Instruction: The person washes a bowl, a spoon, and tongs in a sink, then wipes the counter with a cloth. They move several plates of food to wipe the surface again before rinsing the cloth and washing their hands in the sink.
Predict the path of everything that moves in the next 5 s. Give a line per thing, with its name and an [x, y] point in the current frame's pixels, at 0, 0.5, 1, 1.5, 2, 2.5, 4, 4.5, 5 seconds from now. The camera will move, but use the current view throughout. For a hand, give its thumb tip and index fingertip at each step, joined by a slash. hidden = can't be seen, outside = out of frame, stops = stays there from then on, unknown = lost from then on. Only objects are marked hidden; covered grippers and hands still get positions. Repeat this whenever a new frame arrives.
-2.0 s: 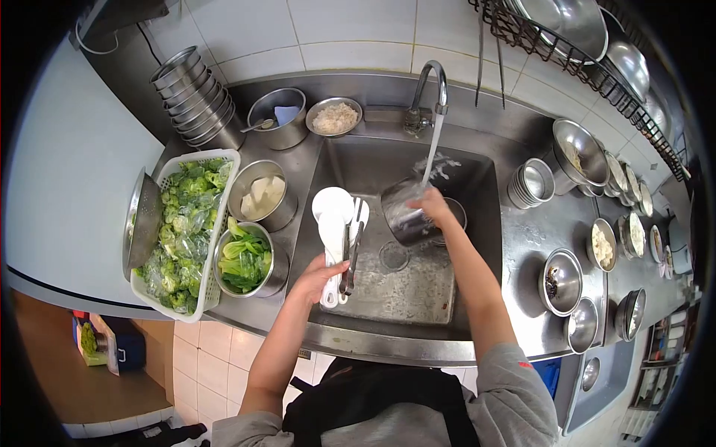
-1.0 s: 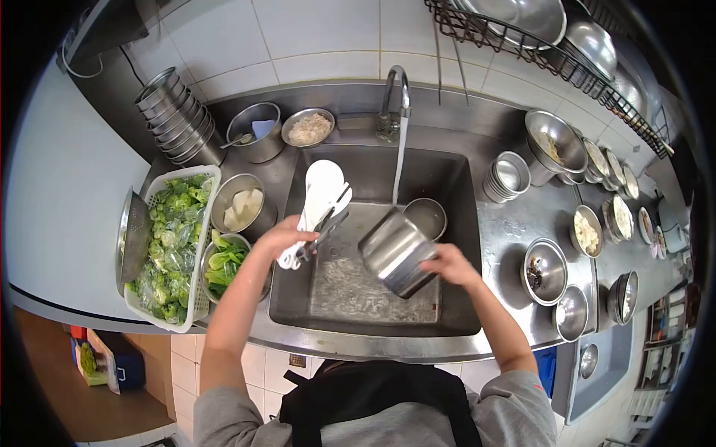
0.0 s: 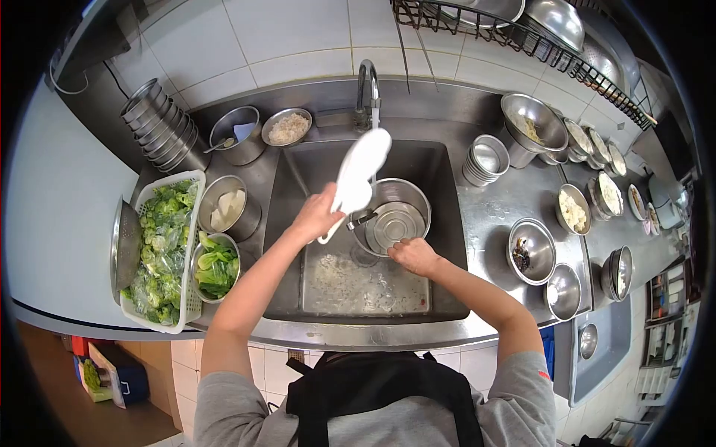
steel pot: [392, 218] [384, 208] [373, 196] [380, 197] [377, 209] [379, 211] [375, 245] [370, 248] [387, 247]
white rice spoons with metal tongs: [358, 179] [368, 230] [380, 210] [379, 214] [389, 238] [384, 239] [390, 254] [387, 252] [404, 249]
stack of small steel bowls: [486, 160] [486, 160] [486, 160] [427, 167] [373, 202] [374, 208] [374, 241] [369, 242] [385, 239]
left hand: [341, 212]/[334, 194] [342, 209]/[336, 223] [355, 221]/[359, 220] [366, 224]/[368, 219] [363, 235]/[366, 229] [366, 238]/[371, 234] [367, 264]/[375, 264] [361, 265]/[366, 264] [376, 259]/[382, 261]
right hand: [399, 254]/[398, 250] [401, 248]/[401, 245] [459, 162]/[459, 144] [439, 171]/[444, 166] [387, 192]/[396, 194] [378, 211]/[391, 217] [457, 314]/[465, 296] [442, 326]/[457, 308] unknown

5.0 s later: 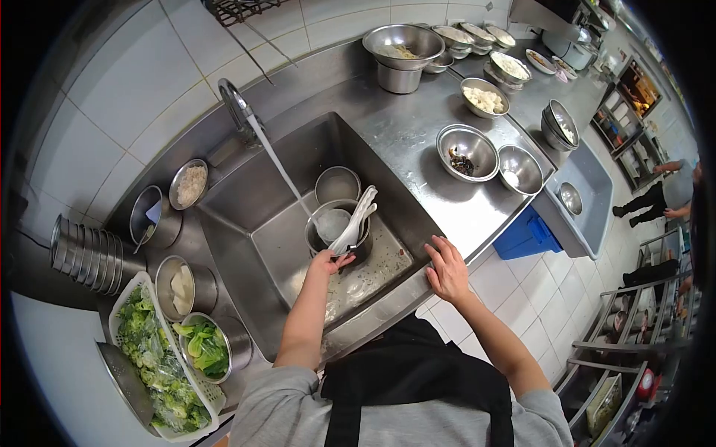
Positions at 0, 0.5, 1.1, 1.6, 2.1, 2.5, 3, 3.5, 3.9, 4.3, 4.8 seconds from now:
steel pot: [338, 231] [325, 205] [324, 192] [324, 191] [322, 192] [322, 194] [322, 197] [326, 194] [326, 185] [322, 197] [326, 202]
white rice spoons with metal tongs: [354, 223] [343, 204] [341, 190] [343, 193] [342, 204] [338, 204] [338, 210] [315, 226] [331, 213] [321, 224] [329, 231]
stack of small steel bowls: [332, 226] [323, 199] [321, 188] [323, 187] [324, 184] [324, 187] [322, 192] [320, 193] [316, 191] [313, 205] [317, 208]
left hand: [335, 248]/[342, 246] [322, 228]/[328, 226] [319, 218]/[327, 216] [317, 220]/[325, 217] [306, 219]/[309, 216] [349, 203]/[355, 183] [346, 216]/[358, 190] [303, 226]/[296, 216] [318, 261]/[298, 244] [318, 306]/[302, 292] [287, 258]/[280, 250]

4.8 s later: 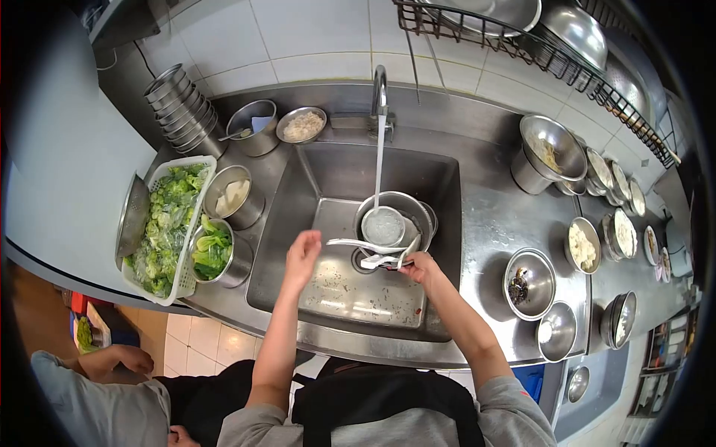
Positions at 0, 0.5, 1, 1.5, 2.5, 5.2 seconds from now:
steel pot: [394, 228] [383, 227] [369, 242] [368, 236] [415, 253] hidden
white rice spoons with metal tongs: [377, 251] [382, 255] [366, 262] [366, 253] [410, 290] hidden
stack of small steel bowls: [383, 227] [372, 226] [358, 240] [358, 233] [402, 241] hidden
left hand: [325, 246]/[325, 236] [351, 240]/[351, 226] [324, 225]/[324, 217] [360, 157]/[359, 157] [392, 118]/[394, 122] unknown
right hand: [405, 252]/[401, 250] [393, 249]/[388, 250] [383, 261]/[380, 260] [382, 257]/[379, 256] [430, 293]/[426, 283] unknown

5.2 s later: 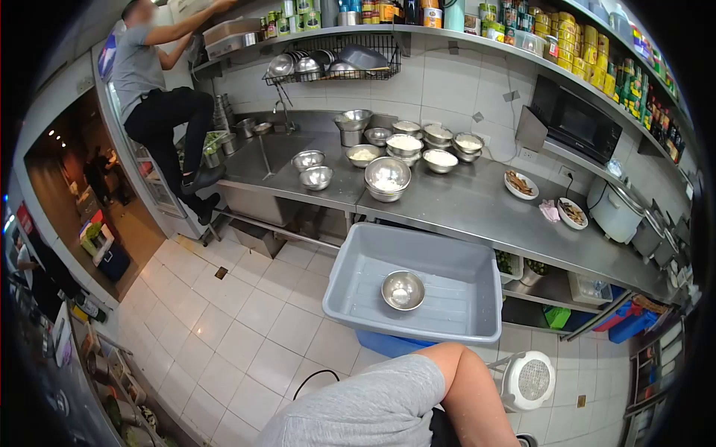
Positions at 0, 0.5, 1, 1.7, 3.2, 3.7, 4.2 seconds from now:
steel pot: hidden hidden hidden [649, 382] [644, 338] [657, 301] [659, 279]
white rice spoons with metal tongs: hidden hidden hidden hidden [651, 349] [666, 308] [668, 285]
stack of small steel bowls: hidden hidden hidden hidden [646, 333] [657, 298] [659, 275]

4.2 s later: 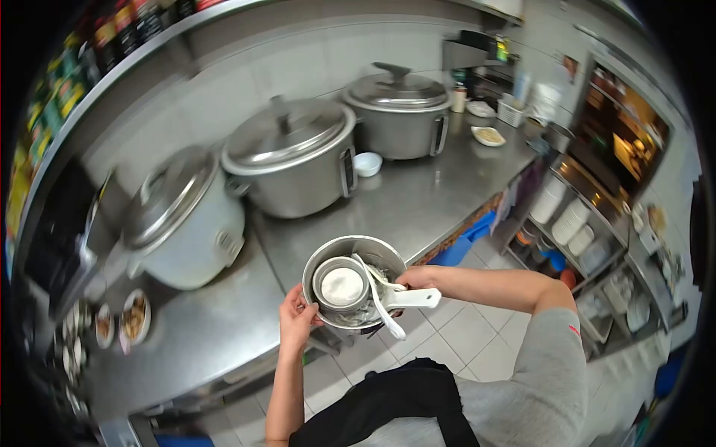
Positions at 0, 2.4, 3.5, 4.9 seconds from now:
steel pot: [354, 282] [407, 190] stops
white rice spoons with metal tongs: [387, 297] [431, 177] stops
stack of small steel bowls: [340, 284] [401, 184] stops
grey-blue cloth: hidden hidden [460, 324] [287, 233]
left hand: [317, 300]/[310, 280] [537, 300]/[530, 305] [456, 343]/[437, 350] [263, 315]/[260, 311]
right hand: [389, 287]/[384, 297] [492, 172]/[487, 170] [437, 293]/[431, 297] [258, 213]/[256, 202]

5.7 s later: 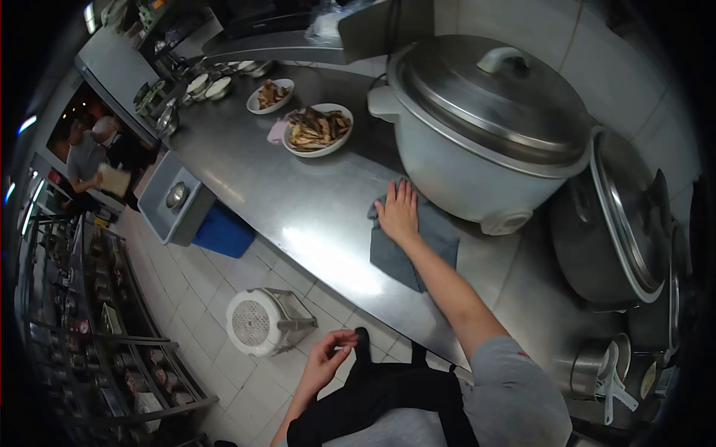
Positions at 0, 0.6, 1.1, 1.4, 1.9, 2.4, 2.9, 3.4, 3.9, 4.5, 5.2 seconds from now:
grey-blue cloth: [412, 244] [394, 226] [549, 376] [514, 278] [506, 266] [486, 356] [494, 380] [518, 400] [516, 397] [519, 392] [519, 402]
left hand: [350, 345]/[353, 331] [301, 329]/[307, 316] [350, 343]/[361, 332] [388, 389]/[392, 372] outside outside outside outside outside outside outside
right hand: [380, 199]/[396, 179] [388, 199]/[396, 181] [569, 367]/[578, 361] [533, 240]/[542, 223] [508, 248]/[523, 228] [480, 355]/[495, 330] [498, 377]/[497, 364] [515, 405]/[524, 390] [514, 397]/[522, 387] stops

